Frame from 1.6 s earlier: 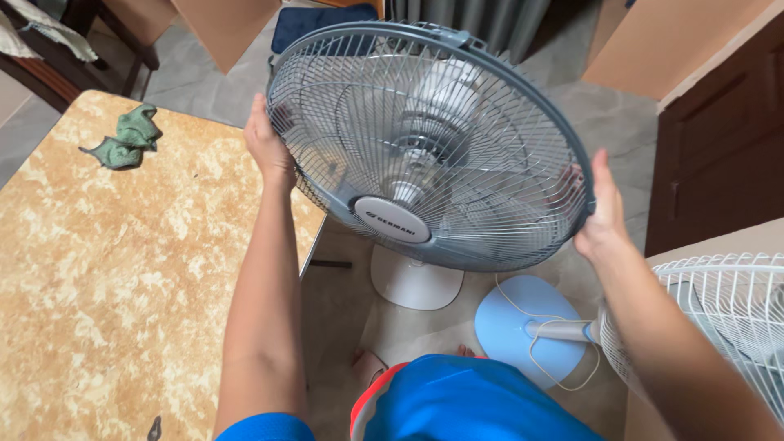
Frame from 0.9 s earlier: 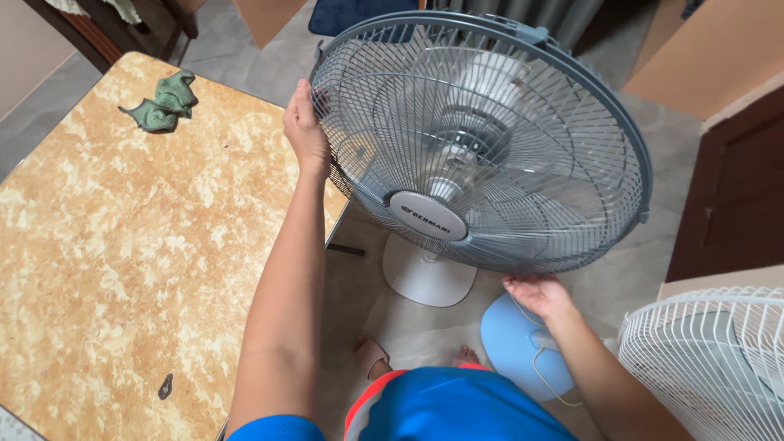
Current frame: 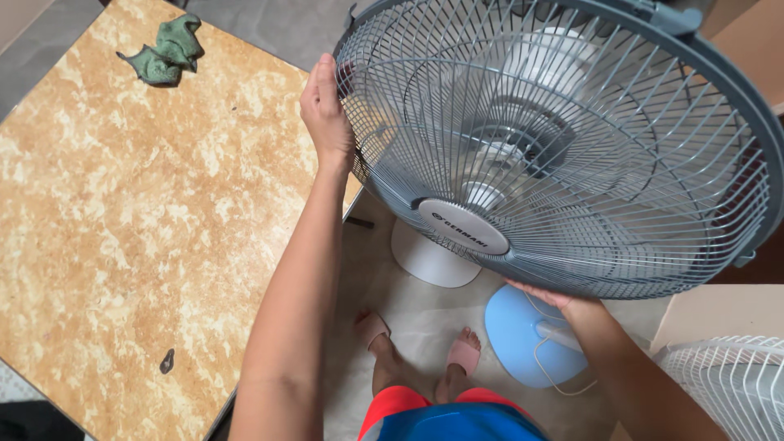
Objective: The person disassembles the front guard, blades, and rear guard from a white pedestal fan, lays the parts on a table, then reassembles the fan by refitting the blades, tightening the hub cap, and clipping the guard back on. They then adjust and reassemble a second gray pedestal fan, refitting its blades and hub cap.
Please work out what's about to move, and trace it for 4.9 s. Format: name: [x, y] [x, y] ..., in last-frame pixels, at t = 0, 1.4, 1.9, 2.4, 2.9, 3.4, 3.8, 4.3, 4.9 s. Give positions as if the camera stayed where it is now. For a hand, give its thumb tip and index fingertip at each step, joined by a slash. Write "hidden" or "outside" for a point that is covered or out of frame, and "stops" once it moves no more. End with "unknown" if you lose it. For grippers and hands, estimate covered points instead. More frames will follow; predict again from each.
gray pedestal fan: [514, 159] [532, 143] [524, 154] [497, 172] stops
white pedestal fan with blue base: [729, 398] [729, 398] [729, 398] [729, 398] [729, 398] [729, 398] outside outside outside
white front fan guard with blue badge: [729, 410] [729, 410] [729, 410] [729, 410] [729, 410] [729, 410] outside outside outside
left hand: [322, 61]/[346, 74] [359, 82]/[362, 74] [354, 84]/[350, 57] [551, 320]/[579, 267] [670, 395]/[696, 387] outside outside outside outside
right hand: [557, 241]/[525, 243] [649, 221]/[607, 203] [763, 278]/[744, 256] [646, 300]/[618, 262] outside outside outside outside outside

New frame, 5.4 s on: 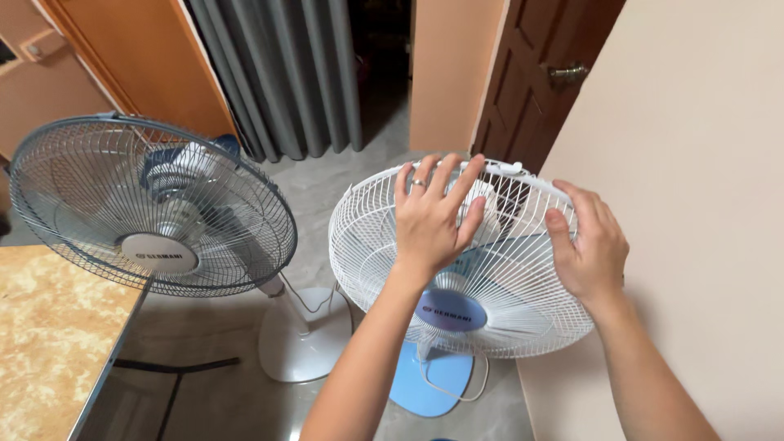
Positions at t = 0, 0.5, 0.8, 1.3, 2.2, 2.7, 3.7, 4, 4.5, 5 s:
white pedestal fan with blue base: [466, 257] [465, 262] [466, 263] [469, 265] [470, 268] [461, 261] [456, 265] [457, 262] [471, 257] [488, 258]
white front fan guard with blue badge: [453, 296] [457, 298] [457, 297] [456, 299] [462, 300] [448, 295] [443, 300] [448, 298] [462, 299] [483, 303]
left hand: [483, 197]/[478, 158] [528, 239]/[481, 157] [527, 236]/[479, 160] [522, 240]/[492, 167] [531, 242]/[498, 173] [508, 233]/[489, 161] [500, 234]/[488, 159] [514, 229]/[482, 152] [458, 219]/[441, 151] [394, 243]/[385, 199]
right hand: [550, 210]/[559, 189] [540, 176]/[549, 162] [509, 167]/[526, 178] [507, 172]/[535, 187] [535, 124]/[538, 162] [619, 232]/[612, 259] [615, 276]/[604, 303] [618, 240]/[630, 235] [468, 167]/[482, 155] [507, 173]/[516, 173]

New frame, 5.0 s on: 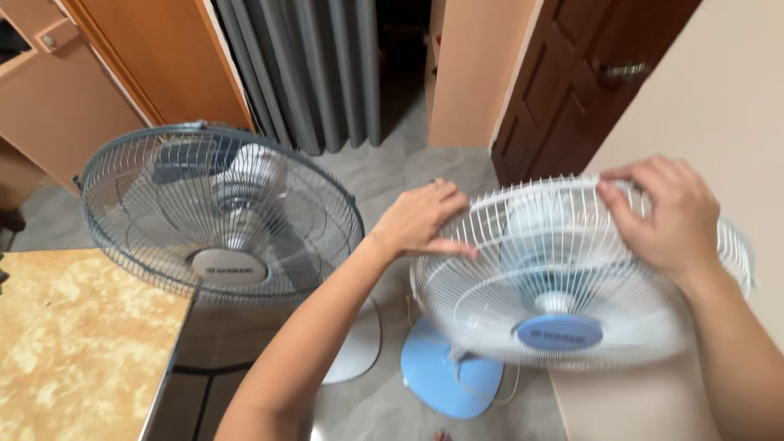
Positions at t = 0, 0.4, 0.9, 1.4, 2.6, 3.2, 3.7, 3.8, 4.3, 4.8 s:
white pedestal fan with blue base: [557, 269] [557, 267] [549, 248] [553, 256] [559, 289] [561, 268] [561, 268] [559, 271] [554, 276] [566, 276]
white front fan guard with blue badge: [560, 318] [570, 314] [571, 287] [566, 298] [576, 332] [584, 311] [593, 313] [596, 315] [579, 321] [581, 323]
left hand: [475, 258]/[460, 211] [470, 271]/[473, 229] [501, 293]/[500, 244] [521, 296]/[509, 273] [458, 297]/[475, 330] [459, 309]/[460, 329] [457, 318]/[454, 333] [454, 321]/[452, 337] [418, 277]/[416, 281] [583, 267]/[553, 180]
right hand: [603, 187]/[611, 188] [625, 198]/[631, 194] [548, 208]/[566, 200] [581, 216]/[579, 226] [555, 205]/[564, 209] [555, 182]/[564, 184] [570, 188]/[572, 185] [573, 188]/[579, 185] [542, 183]/[550, 191] [700, 166]/[693, 159]

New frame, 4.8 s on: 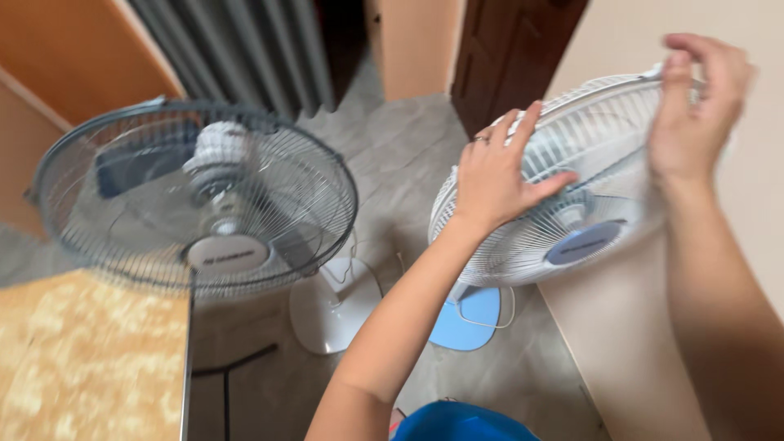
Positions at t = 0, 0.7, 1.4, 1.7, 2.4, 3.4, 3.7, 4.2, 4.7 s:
white pedestal fan with blue base: [564, 190] [550, 188] [470, 204] [506, 195] [510, 196] [526, 191] [522, 190] [518, 187] [517, 184]
white front fan guard with blue badge: [584, 230] [564, 231] [470, 257] [506, 246] [507, 246] [526, 239] stops
left hand: [578, 178]/[540, 97] [514, 171]/[496, 106] [614, 131]/[608, 69] [676, 160]/[645, 77] [620, 187]/[641, 91] [632, 178]/[643, 81] [630, 177]/[646, 81] [636, 171]/[657, 77] [603, 187]/[619, 100]
right hand: [678, 54]/[670, 48] [715, 139]/[713, 110] [580, 244]/[562, 245] [570, 250]/[558, 257] [590, 245]/[576, 259] [499, 267]/[486, 274] [503, 267]/[485, 272] [517, 260]/[486, 269] [528, 259]/[494, 274]

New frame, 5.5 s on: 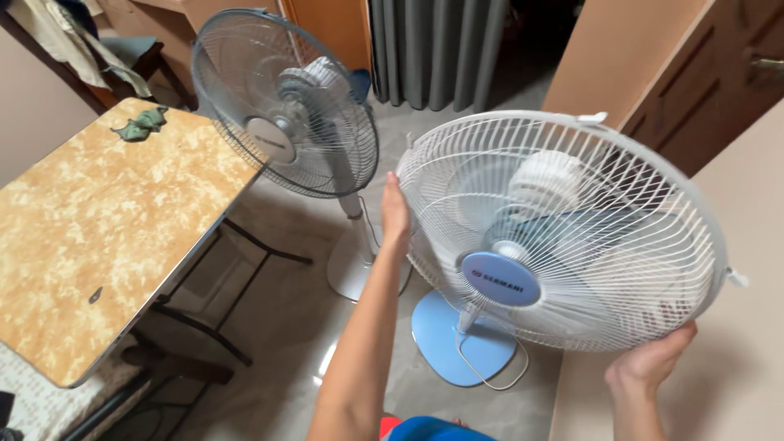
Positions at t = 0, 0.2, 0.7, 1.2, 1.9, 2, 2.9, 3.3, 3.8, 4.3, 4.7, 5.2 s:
white front fan guard with blue badge: [508, 267] [513, 270] [506, 284] [468, 269] [441, 283] [438, 296] [269, 343] [203, 317] [226, 261] [207, 193] [215, 223] [192, 245]
left hand: [390, 173]/[396, 170] [398, 181]/[399, 177] [381, 205]/[388, 199] [349, 201]/[375, 198] [312, 253]/[345, 248] [312, 261]/[342, 256] [181, 383]/[196, 335] outside/[95, 367] [80, 410]/[103, 320] [97, 310]/[107, 256] [120, 293]/[135, 276] [132, 308]/[107, 300]
right hand: [692, 329]/[680, 298] [708, 340]/[696, 305] [712, 368]/[719, 327] [683, 341]/[716, 322] [594, 310]/[622, 275] [589, 323]/[601, 291] outside [354, 301]/[389, 256] [387, 256]/[383, 247] [344, 189]/[339, 183] [321, 207]/[318, 206] [281, 230]/[279, 230]

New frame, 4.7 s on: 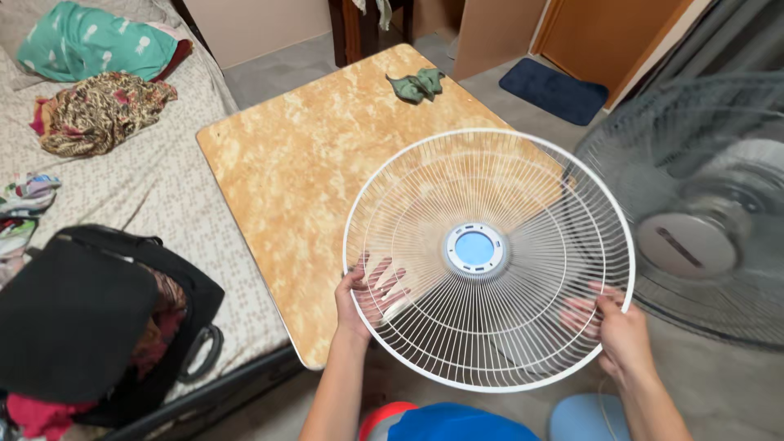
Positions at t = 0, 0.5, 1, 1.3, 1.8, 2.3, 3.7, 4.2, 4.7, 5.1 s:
white front fan guard with blue badge: [480, 252] [418, 239] [401, 221] [414, 203] stops
left hand: [361, 274]/[367, 253] [337, 268]/[318, 246] [329, 255]/[302, 228] [380, 232]/[379, 204] [536, 345]/[563, 347] outside outside outside outside outside
right hand: [601, 295]/[591, 286] [507, 270]/[501, 265] [482, 270]/[473, 277] [507, 310]/[496, 311] outside outside outside outside outside outside

